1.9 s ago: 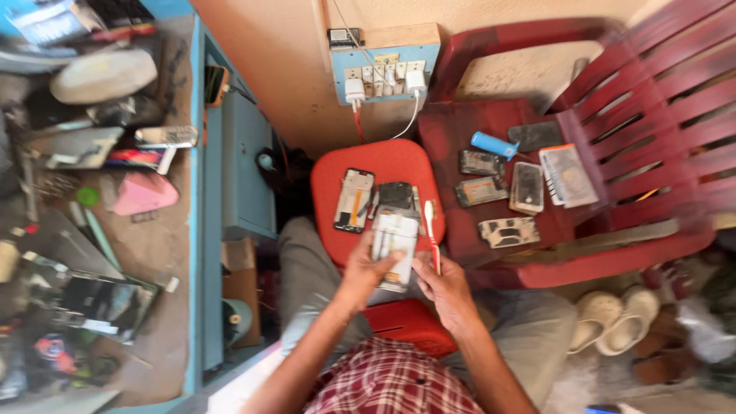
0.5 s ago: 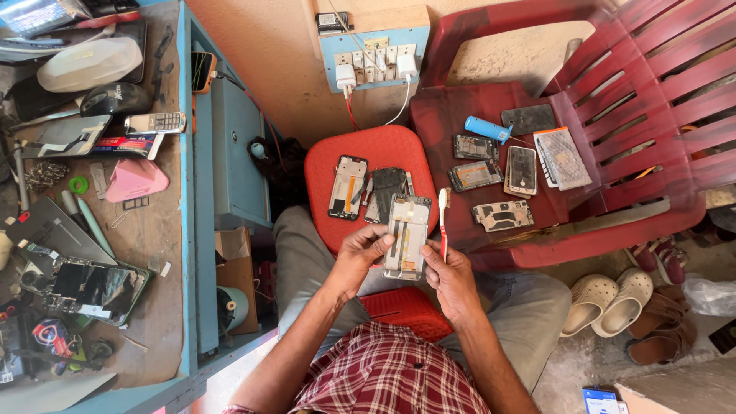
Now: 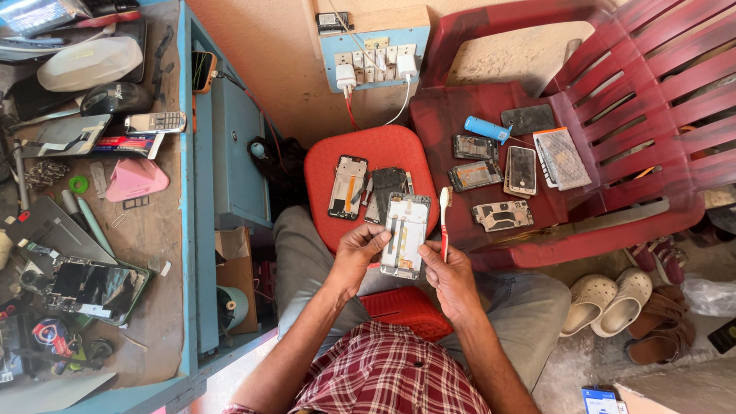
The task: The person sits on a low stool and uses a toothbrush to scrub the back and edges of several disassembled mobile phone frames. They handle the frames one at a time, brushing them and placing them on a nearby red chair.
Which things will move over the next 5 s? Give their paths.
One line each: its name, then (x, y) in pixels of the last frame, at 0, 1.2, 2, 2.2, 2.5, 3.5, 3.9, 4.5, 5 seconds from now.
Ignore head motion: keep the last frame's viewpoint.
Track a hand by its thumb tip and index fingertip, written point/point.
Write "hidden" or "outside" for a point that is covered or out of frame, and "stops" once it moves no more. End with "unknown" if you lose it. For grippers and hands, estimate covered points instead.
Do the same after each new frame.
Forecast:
red and white toothbrush: (444, 225) (435, 231) (436, 232) (436, 231) (436, 232) (441, 233) (395, 261) (399, 229) (394, 214)
phone screen frame with silver back: (405, 236) (397, 239) (397, 242) (397, 241) (397, 241) (370, 227) (368, 219) (374, 220) (376, 226)
left hand: (387, 234)/(389, 235) (379, 206)/(392, 212) (372, 211)/(387, 216) (370, 211)/(387, 213) (369, 209)/(386, 206) (344, 198)/(377, 181) (340, 193)/(372, 173) (346, 196)/(375, 171) (353, 203)/(395, 189)
right hand: (424, 250)/(418, 246) (415, 256)/(414, 251) (416, 256)/(413, 252) (416, 256)/(413, 252) (416, 256)/(414, 251) (445, 250)/(426, 249) (401, 276)/(405, 260) (407, 251)/(409, 228) (403, 243)/(403, 209)

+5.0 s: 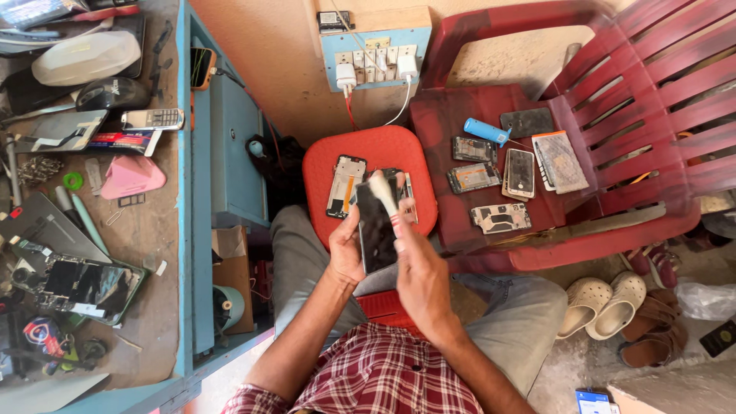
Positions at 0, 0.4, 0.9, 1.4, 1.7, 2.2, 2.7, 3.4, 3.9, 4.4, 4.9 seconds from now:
red and white toothbrush: (394, 214) (400, 215) (406, 212) (401, 219) (395, 252) (393, 250) (411, 245) (450, 249) (454, 248) (471, 250) (484, 253)
phone screen frame with silver back: (376, 227) (379, 226) (379, 228) (372, 221) (355, 207) (345, 200) (330, 201) (416, 236) (418, 235) (435, 234) (450, 235)
left hand: (353, 202)/(395, 189) (351, 202)/(381, 179) (353, 204)/(377, 176) (341, 197)/(368, 173) (322, 183)/(346, 153) (309, 178)/(335, 145) (294, 179)/(319, 147) (393, 229)/(388, 204) (394, 228)/(403, 220) (385, 216)/(378, 208) (377, 206)/(372, 207)
right hand: (403, 243)/(403, 210) (399, 246)/(402, 216) (404, 243)/(410, 211) (410, 250)/(410, 220) (403, 284)/(400, 253) (400, 282)/(395, 253) (417, 275)/(416, 250) (425, 272)/(418, 263) (434, 269)/(424, 262) (447, 270)/(438, 261) (459, 271)/(450, 262)

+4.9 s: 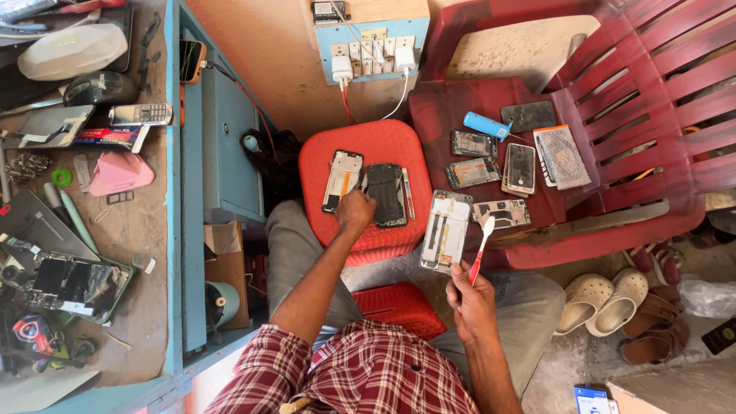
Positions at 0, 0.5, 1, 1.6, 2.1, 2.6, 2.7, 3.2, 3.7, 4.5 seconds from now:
red and white toothbrush: (481, 250) (481, 250) (485, 251) (483, 251) (480, 251) (484, 251) (485, 252) (483, 231) (486, 210) (491, 186)
phone screen frame with silver back: (446, 231) (447, 232) (453, 233) (450, 234) (448, 235) (443, 234) (445, 233) (454, 212) (461, 192) (475, 172)
black phone back cover: (384, 193) (377, 190) (341, 192) (324, 194) (341, 199) (348, 201) (350, 203) (368, 200) (368, 202) (361, 198)
left hand: (374, 200)/(368, 201) (361, 190)/(357, 194) (328, 204)/(319, 179) (315, 197)/(324, 181) (334, 189)/(340, 189) (343, 191)/(348, 192) (346, 192)/(349, 192) (363, 195)/(364, 188) (357, 201)/(359, 193) (343, 206)/(345, 201)
right hand: (455, 268)/(447, 259) (456, 267)/(447, 259) (460, 267)/(453, 259) (458, 267)/(450, 259) (457, 268)/(448, 260) (457, 268)/(451, 258) (458, 268)/(451, 257) (456, 246)/(452, 241) (457, 223)/(458, 215) (469, 181)/(465, 179)

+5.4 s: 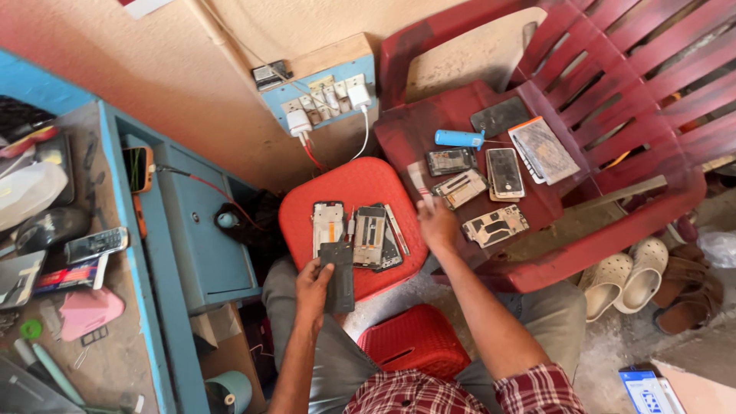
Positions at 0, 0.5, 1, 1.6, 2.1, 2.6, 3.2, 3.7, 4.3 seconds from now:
red and white toothbrush: (424, 193) (375, 191) (372, 204) stops
black phone back cover: (337, 277) (340, 282) (415, 274) (454, 292) (451, 290) (448, 289) (436, 301) (379, 289) (377, 290)
dark phone body with beige metal interior: (369, 237) (369, 237) (369, 237) (371, 236) (360, 257) (390, 281) (376, 274) (385, 277) (384, 279)
left hand: (330, 265)/(332, 258) (333, 272)/(334, 263) (379, 264)/(362, 253) (374, 261)/(350, 246) (337, 261)/(339, 253) (363, 281)/(362, 268) (348, 272)/(372, 256) (330, 267)/(372, 253) (331, 268)/(376, 254)
right hand: (420, 201)/(432, 202) (393, 205)/(393, 187) (425, 275)/(416, 272) (469, 292)/(456, 285) (470, 291)/(446, 273) (459, 290)/(436, 274) (454, 300)/(421, 285) (375, 314)/(382, 276) (369, 319)/(379, 278)

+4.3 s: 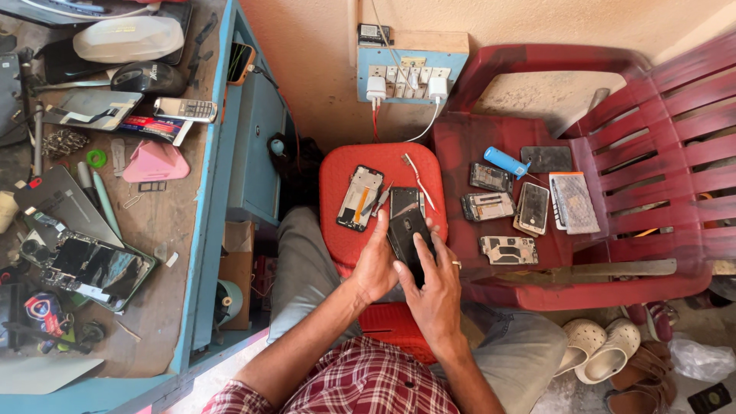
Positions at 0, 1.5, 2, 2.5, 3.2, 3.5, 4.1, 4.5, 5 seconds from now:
black phone back cover: (413, 245) (430, 248) (438, 251) (437, 253) (431, 265) (417, 258) (410, 261) (426, 265) (422, 274)
dark phone body with beige metal interior: (409, 248) (410, 280) (409, 282) (410, 282) (410, 269) (414, 261) (410, 261) (426, 265) (422, 274)
left hand: (378, 212)/(422, 215) (393, 217)/(432, 233) (400, 222)/(433, 238) (404, 224)/(431, 240) (376, 217)/(416, 215) (378, 220)/(420, 215) (396, 229)/(411, 208) (401, 228)/(414, 225) (408, 246)/(411, 251)
right hand: (398, 266)/(419, 235) (421, 269)/(438, 219) (427, 269)/(453, 219) (426, 271)/(454, 220) (418, 280)/(442, 252) (399, 276)/(424, 245) (437, 280)/(428, 274) (453, 291)/(442, 281) (453, 299)/(447, 285)

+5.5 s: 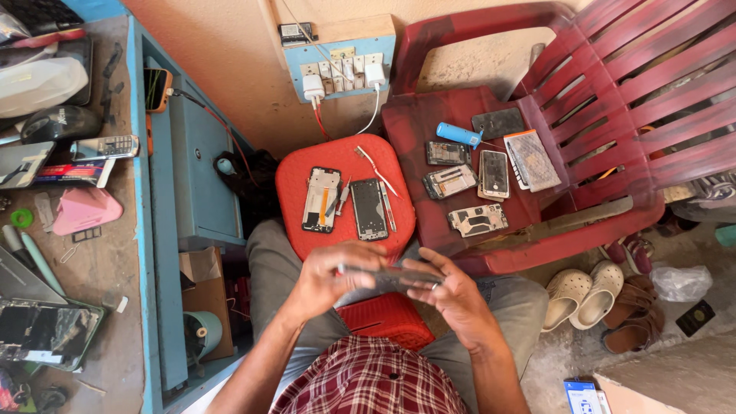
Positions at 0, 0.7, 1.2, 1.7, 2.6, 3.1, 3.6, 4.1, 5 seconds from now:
black phone back cover: (390, 278) (391, 273) (397, 272) (394, 275) (436, 239) (564, 168) (536, 164) stops
dark phone body with beige metal interior: (390, 278) (391, 273) (397, 272) (394, 275) (436, 239) (564, 168) (536, 164) stops
left hand: (372, 286)/(377, 268) (365, 265)/(368, 245) (371, 271)/(374, 258) (377, 266)/(358, 215) (370, 225)/(363, 207) (357, 259)/(349, 252) (353, 261)/(349, 255) (354, 260)/(351, 248) (357, 257)/(353, 245)
right hand: (428, 285)/(419, 257) (422, 285)/(433, 239) (425, 282)/(425, 261) (422, 280)/(413, 262) (451, 267)/(438, 257) (575, 185)/(568, 184) (550, 172)/(549, 171) (552, 172)/(554, 173) (435, 251)/(435, 242)

